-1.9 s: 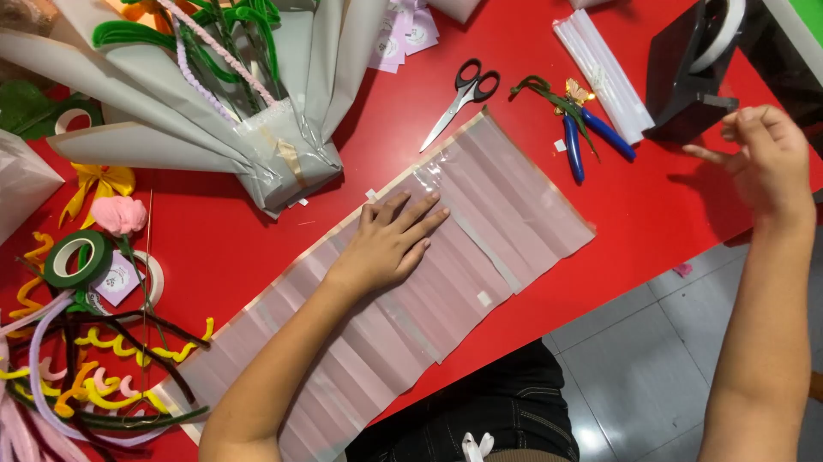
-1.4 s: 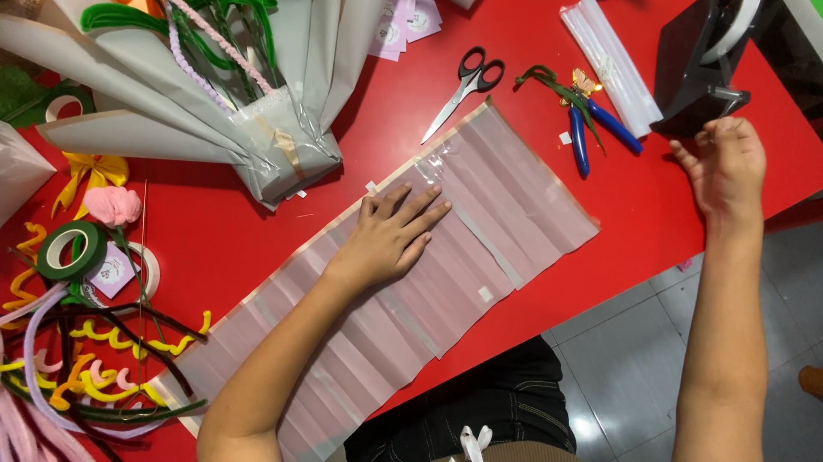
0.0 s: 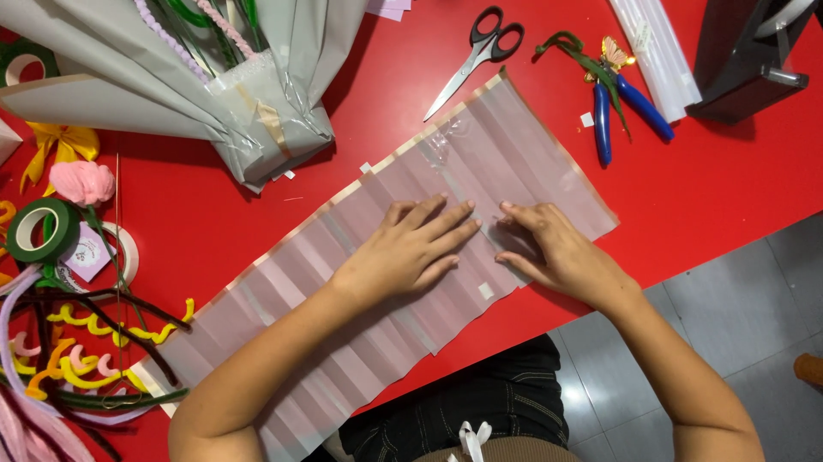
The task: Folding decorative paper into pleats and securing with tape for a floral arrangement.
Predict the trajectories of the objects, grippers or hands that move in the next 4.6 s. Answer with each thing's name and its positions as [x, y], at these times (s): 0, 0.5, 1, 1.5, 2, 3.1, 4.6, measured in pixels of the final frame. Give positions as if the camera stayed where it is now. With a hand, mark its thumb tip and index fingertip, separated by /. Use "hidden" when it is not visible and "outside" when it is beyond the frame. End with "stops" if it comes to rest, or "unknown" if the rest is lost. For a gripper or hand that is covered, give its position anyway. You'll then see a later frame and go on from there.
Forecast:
piece of clear tape: [496, 227] [501, 253] stops
right hand: [500, 258]/[500, 205] [531, 254]/[502, 250] [528, 251]/[503, 258] [525, 255]/[502, 260] [527, 256]/[499, 251] [500, 259]/[494, 248] [498, 238]/[490, 170]

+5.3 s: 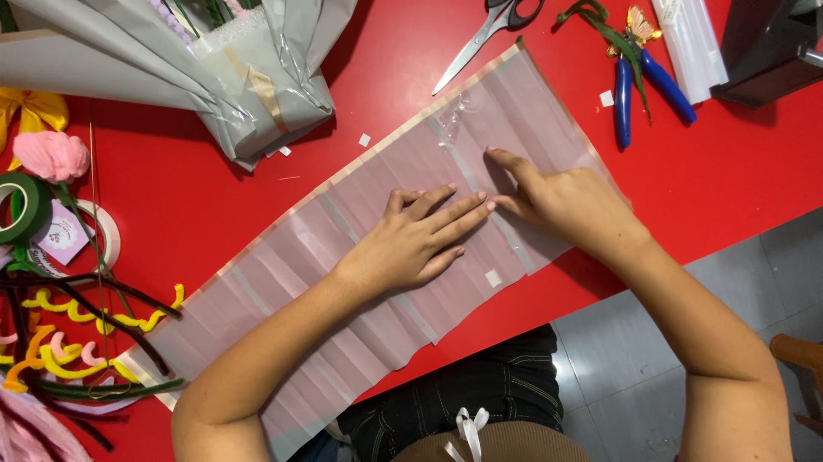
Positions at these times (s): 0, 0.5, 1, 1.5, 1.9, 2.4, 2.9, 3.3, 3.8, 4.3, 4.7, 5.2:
pleated translucent wrapping paper with gold edge: [381, 261] [380, 262] [379, 266] [363, 293] [375, 285] [373, 282] [369, 272] [372, 285] [380, 290] [382, 294] [390, 304] [402, 304]
left hand: [461, 248]/[488, 207] [462, 250]/[488, 207] [460, 251]/[488, 207] [441, 265]/[460, 225] [276, 279]/[271, 232] [536, 147]/[544, 120] [509, 105]/[511, 105] [468, 104]/[470, 102] [454, 101]/[458, 101] [419, 120]/[448, 102] [408, 131]/[440, 103] [527, 215]/[543, 155]
right hand: [501, 201]/[496, 147] [507, 231]/[503, 166] [516, 259]/[508, 174] [565, 234]/[590, 146] [583, 213]/[623, 109] [574, 200]/[610, 105] [559, 187]/[571, 166] [552, 185]/[558, 161] [556, 173]/[548, 158] [559, 176]/[541, 162] [557, 181]/[536, 172] [549, 194]/[544, 188]

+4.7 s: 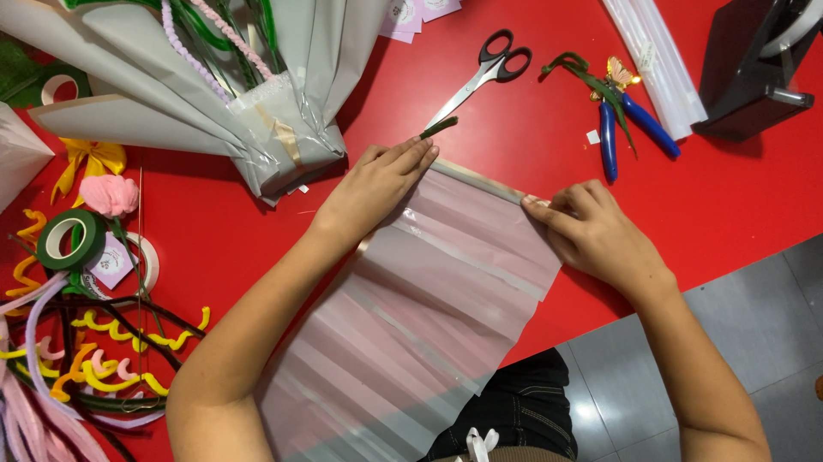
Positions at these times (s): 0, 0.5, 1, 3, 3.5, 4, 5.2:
pleated translucent wrapping paper with gold edge: [392, 331] [404, 332] [407, 339] [447, 190] [532, 112] [476, 145] [473, 156]
left hand: [409, 173]/[436, 148] [522, 247]/[533, 192] [487, 243]/[491, 180] [422, 21]/[458, 14] [342, 246]/[436, 254] [416, 303]/[426, 286] [435, 284]/[433, 280]
right hand: [545, 215]/[525, 208] [539, 227]/[535, 221] [540, 228]/[535, 220] unknown

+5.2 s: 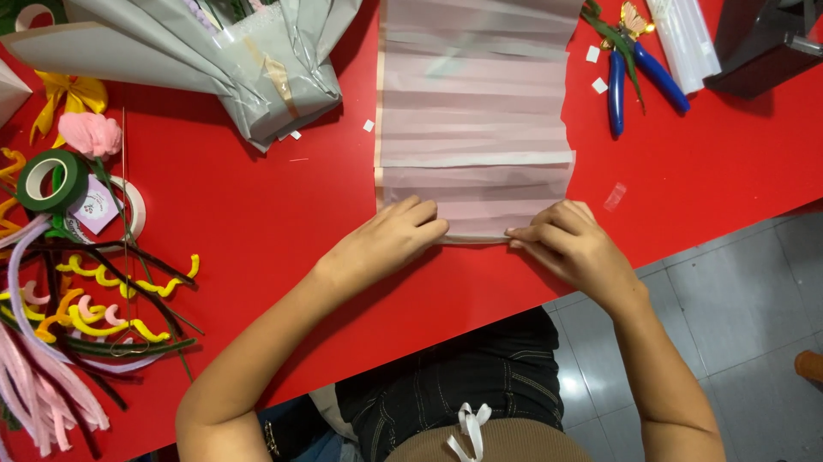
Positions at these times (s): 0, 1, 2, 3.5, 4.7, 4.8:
pleated translucent wrapping paper with gold edge: [476, 103] [463, 120] [462, 131] [466, 132] [465, 124] [466, 121]
left hand: [431, 238]/[429, 234] [412, 245]/[424, 250] [387, 251]/[431, 244] [392, 290]/[409, 254] [485, 243]/[495, 239] [488, 243]/[498, 238]
right hand: [513, 243]/[515, 235] [537, 240]/[531, 241] [539, 242]/[530, 233] [535, 286]/[525, 249] [516, 243]/[525, 240] [517, 242]/[526, 241]

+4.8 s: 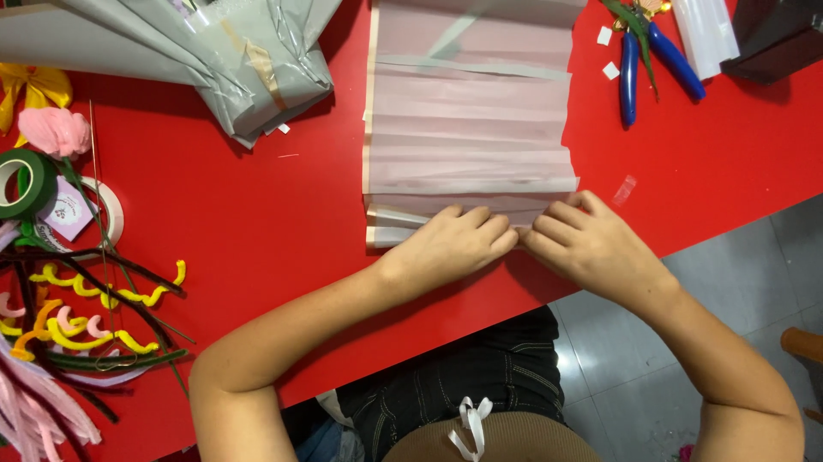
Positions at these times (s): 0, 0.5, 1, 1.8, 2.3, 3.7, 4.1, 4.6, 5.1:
left hand: [492, 240]/[503, 234] [376, 236]/[395, 251] [424, 237]/[423, 239] [383, 234]/[446, 218] [359, 259]/[418, 231] [408, 257]/[409, 250] [427, 228]/[446, 222] [458, 226]/[466, 230] [458, 238]/[471, 234]
right hand: [524, 239]/[534, 239] [544, 231]/[543, 227] [549, 238]/[529, 230] [569, 236]/[537, 219] [579, 229]/[536, 224] [561, 243]/[570, 229] [534, 236]/[532, 216] [531, 241]/[519, 221] [512, 246]/[521, 229]

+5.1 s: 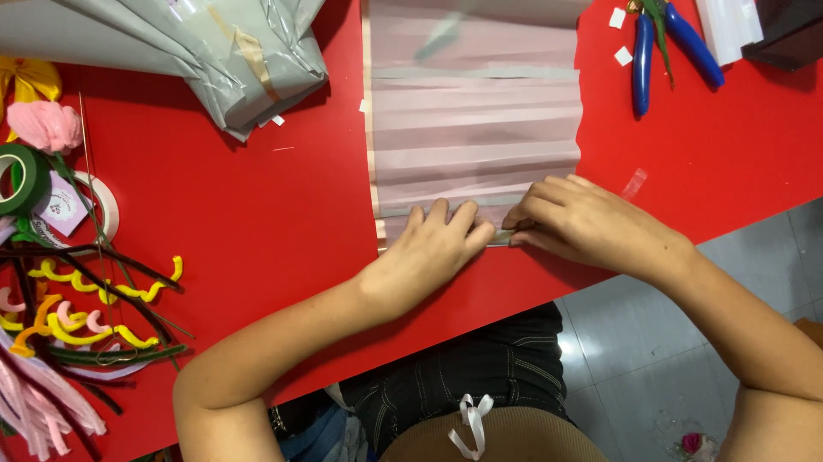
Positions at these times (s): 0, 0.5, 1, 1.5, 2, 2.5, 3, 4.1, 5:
pleated translucent wrapping paper with gold edge: [473, 110] [468, 119] [462, 112] [463, 107] [457, 106] stops
left hand: [458, 234]/[472, 230] [471, 249]/[474, 236] [458, 240]/[459, 237] [445, 236]/[451, 240] [402, 233]/[427, 241] [404, 236]/[422, 249] [391, 233]/[415, 241] [410, 247]/[430, 251] [444, 231]/[461, 236]
right hand: [514, 243]/[524, 225] [504, 244]/[512, 232] [505, 241]/[512, 234] [511, 237]/[518, 233] [546, 233]/[537, 222] [544, 236]/[535, 229] [542, 233]/[530, 225] [520, 237]/[497, 229] [503, 233]/[489, 226]

